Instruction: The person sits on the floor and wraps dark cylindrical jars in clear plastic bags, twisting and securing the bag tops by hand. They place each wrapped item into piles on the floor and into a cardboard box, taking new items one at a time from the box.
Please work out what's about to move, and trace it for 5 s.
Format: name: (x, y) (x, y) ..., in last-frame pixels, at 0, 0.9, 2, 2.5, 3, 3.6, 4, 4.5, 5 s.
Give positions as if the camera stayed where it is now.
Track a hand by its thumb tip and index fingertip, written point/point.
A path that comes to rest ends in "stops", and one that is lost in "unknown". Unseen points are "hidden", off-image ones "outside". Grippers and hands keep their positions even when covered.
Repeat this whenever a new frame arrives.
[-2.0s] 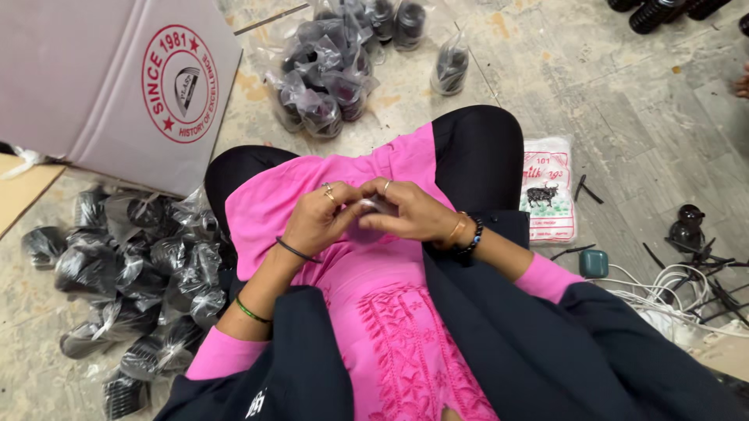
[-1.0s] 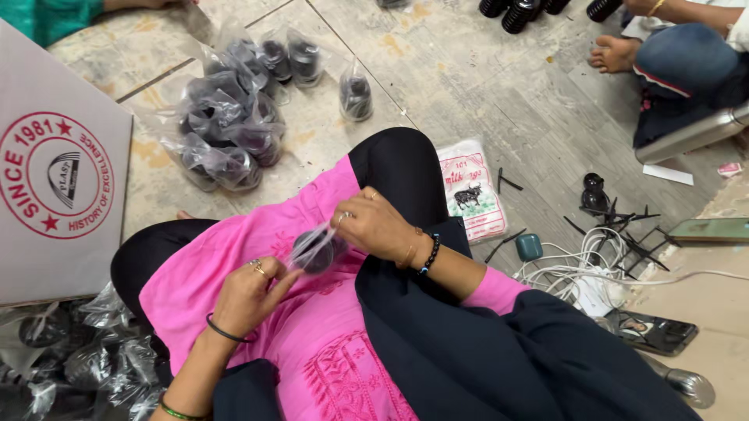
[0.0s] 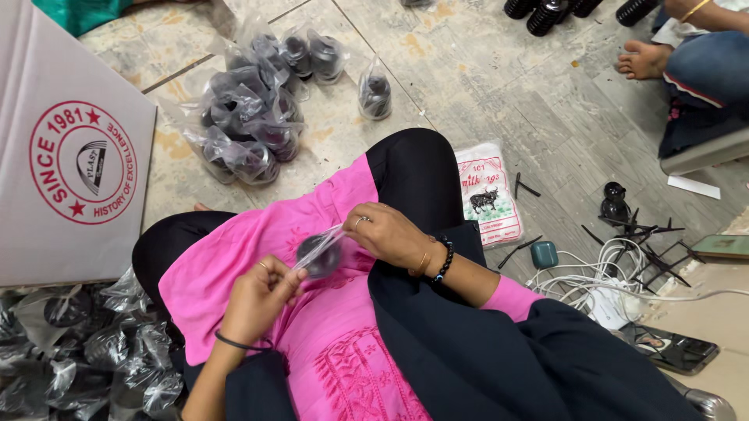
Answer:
dark ribbed jar in clear plastic bag: (318, 255) (331, 248) (328, 247) (330, 246) (321, 234) (317, 229) (330, 242) (322, 247) (326, 259)
left hand: (302, 273)/(293, 282) (335, 242)/(326, 245) (331, 239)/(323, 242) (332, 239)/(325, 242) (323, 228)/(317, 234) (323, 221)/(314, 208) (335, 234)/(333, 229) (326, 242)/(323, 236) (330, 242)/(326, 237)
right hand: (347, 238)/(351, 231) (338, 231)/(339, 221) (336, 238)/(341, 233) (340, 233)/(342, 231) (334, 228)/(328, 212) (339, 242)/(338, 238) (339, 228)/(336, 220) (333, 241)/(332, 236) (336, 241)/(337, 237)

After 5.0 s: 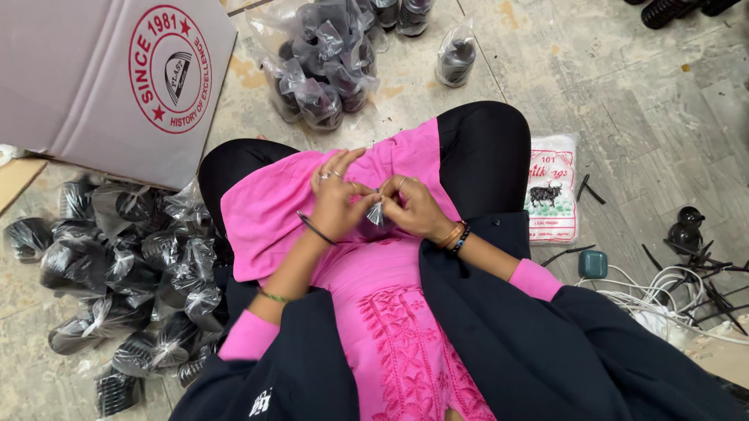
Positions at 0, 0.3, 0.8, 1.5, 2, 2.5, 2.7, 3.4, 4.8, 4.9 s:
dark ribbed jar in clear plastic bag: (376, 216) (377, 200) (372, 186) hidden hidden (132, 241) stops
dark ribbed jar in clear plastic bag: (455, 60) (455, 60) (455, 60) (454, 69) (426, 88) (397, 174) (396, 184) (391, 205) (376, 204) (362, 211)
left hand: (377, 202)/(374, 196) (376, 199)/(378, 195) (362, 191)/(359, 189) (130, 258)/(115, 262) (400, 108)/(384, 92) (381, 151)/(388, 147) (370, 176)/(372, 170) (373, 227)/(366, 228) (363, 198)/(344, 201) (361, 189)/(347, 197)
right hand: (383, 201)/(385, 199) (386, 200)/(388, 194) (382, 186)/(386, 182) (445, 43)/(501, 34) (430, 80)/(417, 74) (392, 170)/(386, 139) (390, 196)/(380, 147) (396, 231)/(380, 175) (418, 189)/(420, 181) (413, 187)/(414, 180)

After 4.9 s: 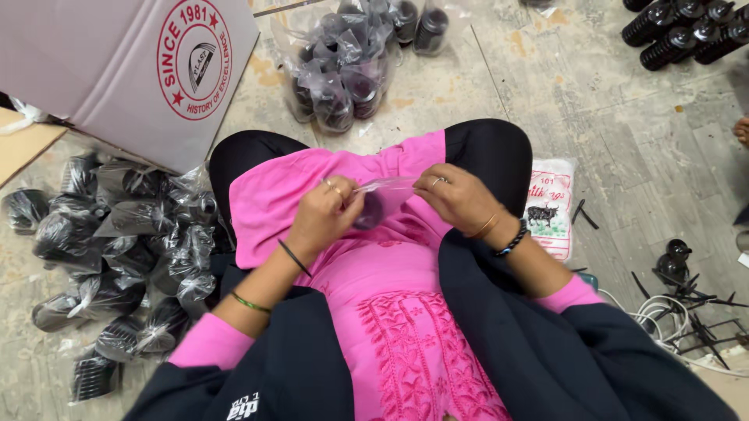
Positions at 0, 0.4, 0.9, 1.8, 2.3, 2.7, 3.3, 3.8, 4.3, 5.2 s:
dark ribbed jar in clear plastic bag: (369, 208) (373, 221) (405, 219) (394, 205) (383, 202) (375, 199) (394, 212) (394, 214) (382, 218) (387, 197)
left hand: (366, 191)/(351, 197) (363, 197)/(363, 212) (396, 216)/(381, 216) (377, 200)/(367, 204) (379, 205)/(374, 209) (375, 194)/(369, 200) (386, 195)/(391, 199) (382, 203)/(380, 198) (377, 208)/(377, 205) (371, 194)/(373, 193)
right hand: (416, 194)/(418, 186) (417, 196)/(421, 195) (396, 197)/(400, 192) (387, 210)/(391, 204) (390, 207)/(392, 200) (387, 203)/(389, 191) (394, 196)/(399, 190) (389, 205)/(386, 196) (388, 214)/(390, 209) (391, 189)/(397, 187)

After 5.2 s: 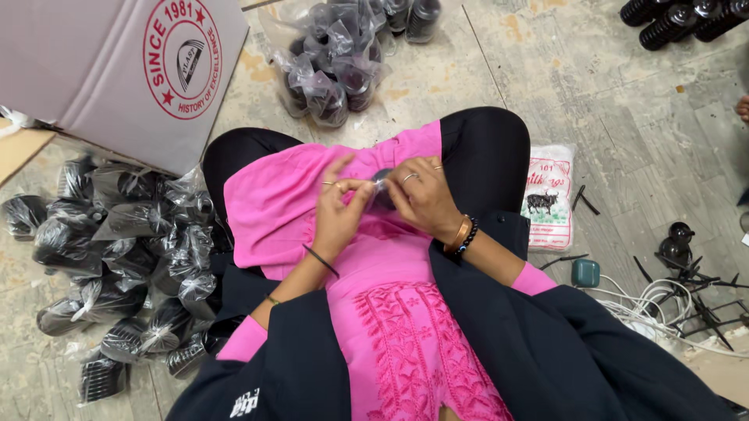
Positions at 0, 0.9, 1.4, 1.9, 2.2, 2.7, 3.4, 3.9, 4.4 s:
dark ribbed jar in clear plastic bag: (383, 191) (38, 308) hidden hidden hidden hidden outside stops
dark ribbed jar in clear plastic bag: (328, 103) (332, 114) (358, 132) (389, 200) (394, 195) (397, 212) (376, 192) (366, 198) (384, 187)
left hand: (368, 189)/(370, 187) (325, 111)/(330, 111) (337, 120)/(340, 122) (327, 135)/(331, 136) (359, 187)/(358, 181) (376, 178)/(374, 166) (357, 206)/(348, 191) (355, 193)/(345, 189) (356, 191)/(345, 199)
right hand: (388, 183)/(394, 180) (342, 85)/(337, 108) (361, 118)/(361, 107) (397, 212)/(378, 172) (406, 177)/(385, 157) (407, 213)/(387, 186) (415, 195)/(424, 183) (381, 204)/(381, 187) (406, 182)/(416, 176)

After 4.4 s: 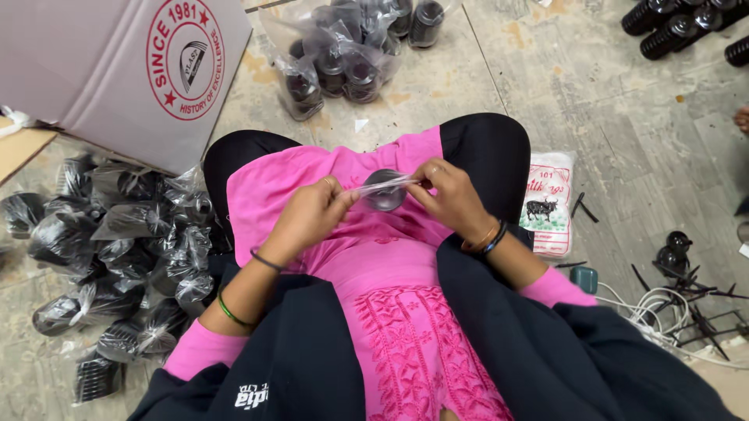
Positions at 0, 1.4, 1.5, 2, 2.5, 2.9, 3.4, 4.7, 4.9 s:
dark ribbed jar in clear plastic bag: (384, 191) (381, 214) (378, 205) (388, 205) (354, 203) (351, 194) (374, 180) (383, 215) (379, 218)
left hand: (356, 194)/(345, 202) (377, 199)/(366, 201) (375, 198)/(365, 197) (369, 187)/(360, 189) (332, 175)/(325, 184) (352, 157)/(345, 164) (345, 154)/(337, 160) (388, 200)/(378, 202) (380, 193)/(369, 197)
right hand: (406, 186)/(416, 180) (385, 209)/(386, 204) (385, 205)/(385, 201) (385, 195)/(383, 179) (414, 161)/(416, 160) (347, 218)/(348, 199) (389, 199)/(374, 179) (389, 188)/(387, 185) (383, 203)/(379, 182)

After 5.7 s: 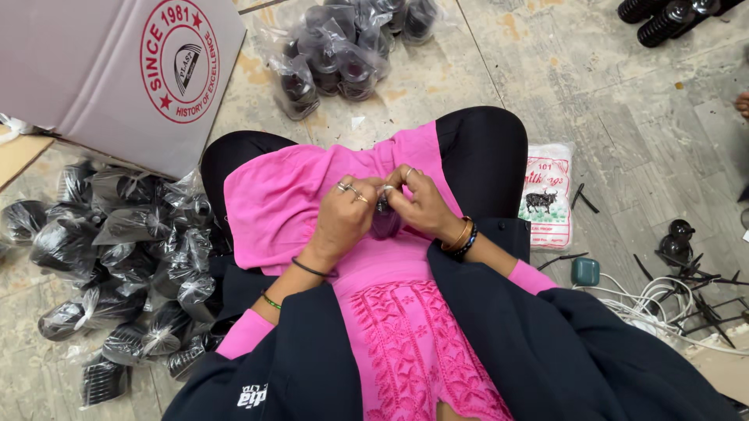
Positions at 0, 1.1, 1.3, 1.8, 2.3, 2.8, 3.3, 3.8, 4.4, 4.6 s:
dark ribbed jar in clear plastic bag: (384, 218) (379, 193) (382, 217) (373, 200) (378, 212) (371, 193) (228, 214) hidden hidden hidden
dark ribbed jar in clear plastic bag: (419, 19) (419, 19) (419, 19) (419, 19) (419, 19) (419, 19) (419, 19) (419, 19) (424, 47) (404, 88)
left hand: (375, 195)/(371, 198) (374, 180)/(379, 180) (383, 189)/(387, 186) (373, 190)/(369, 189) (375, 197)/(377, 191) (364, 180)/(372, 179) (189, 215)/(196, 196) (275, 197)/(271, 148) (353, 160)/(358, 154) (378, 129)/(388, 128)
right hand: (387, 193)/(389, 191) (385, 196)/(387, 189) (392, 180)/(394, 176) (381, 194)/(386, 190) (384, 196)/(383, 192) (377, 190)/(379, 182) (359, 192)/(361, 187) (417, 67)/(449, 47) (409, 70)/(423, 59) (398, 126)/(402, 105)

